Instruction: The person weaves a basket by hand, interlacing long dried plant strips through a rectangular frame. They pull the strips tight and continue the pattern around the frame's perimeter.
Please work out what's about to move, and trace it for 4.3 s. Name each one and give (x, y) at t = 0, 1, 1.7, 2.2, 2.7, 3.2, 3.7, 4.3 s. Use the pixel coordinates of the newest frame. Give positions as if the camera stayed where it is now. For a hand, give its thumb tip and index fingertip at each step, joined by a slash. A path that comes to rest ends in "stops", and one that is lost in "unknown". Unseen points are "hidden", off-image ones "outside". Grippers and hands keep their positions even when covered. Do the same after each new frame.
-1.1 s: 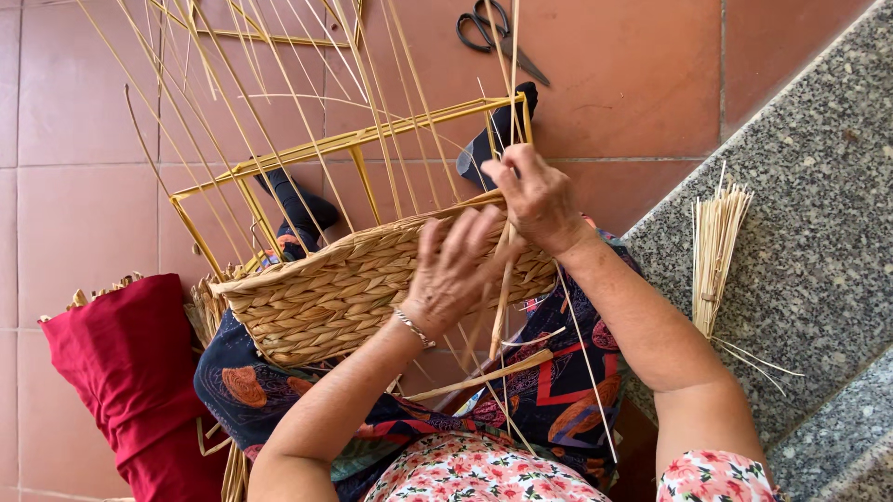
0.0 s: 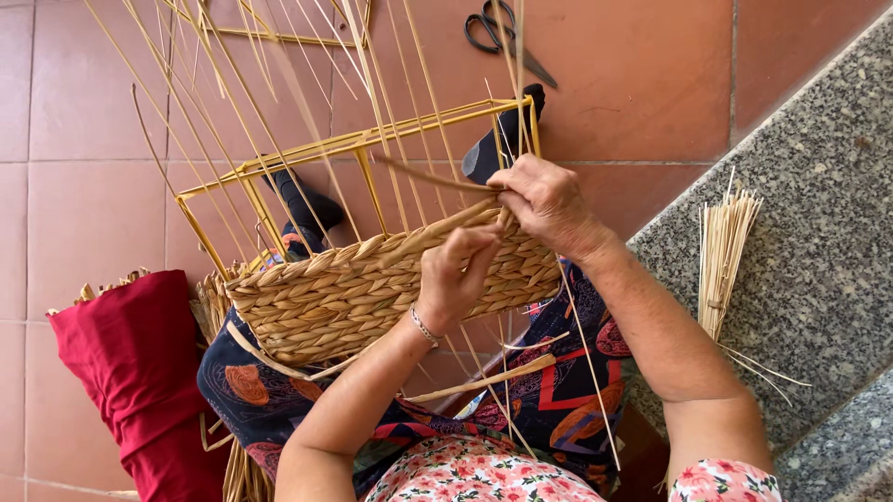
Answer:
long dried plant weaving strip: (426, 234) (407, 232) (310, 207) (371, 178) (315, 274) (305, 261) (304, 302) (329, 281)
left hand: (494, 242)/(489, 236) (470, 284)/(459, 252) (469, 175)/(455, 175) (449, 249)/(455, 243) (417, 240)/(417, 232) (467, 268)/(440, 249) (395, 197)/(375, 186) (458, 251)/(461, 240)
right hand: (501, 192)/(496, 182) (505, 189)/(487, 179) (494, 203)/(486, 188) (479, 208)/(477, 205) (475, 198)/(486, 200) (471, 191)/(465, 187) (469, 214)/(467, 205) (464, 204)/(461, 193)

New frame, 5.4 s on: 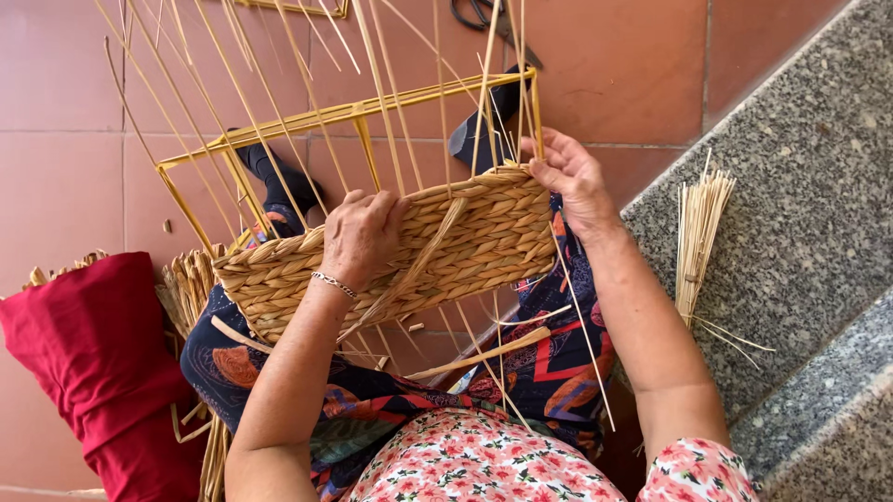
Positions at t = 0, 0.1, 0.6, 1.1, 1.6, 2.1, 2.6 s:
woven basket on yellow rectangular frame: (370, 216) (372, 222) (380, 230) (381, 228) (336, 226) (323, 179) (344, 176)
left hand: (407, 202)/(391, 217) (406, 203)/(390, 216) (412, 207)/(394, 219) (407, 206)/(398, 214) (379, 203)/(371, 197) (344, 150)/(341, 145) (317, 167)/(316, 164)
right hand: (530, 166)/(533, 138) (525, 167)/(527, 139) (519, 182)/(515, 160) (541, 173)/(547, 147) (556, 184)/(530, 185) (541, 132)/(523, 130) (523, 146)/(511, 128)

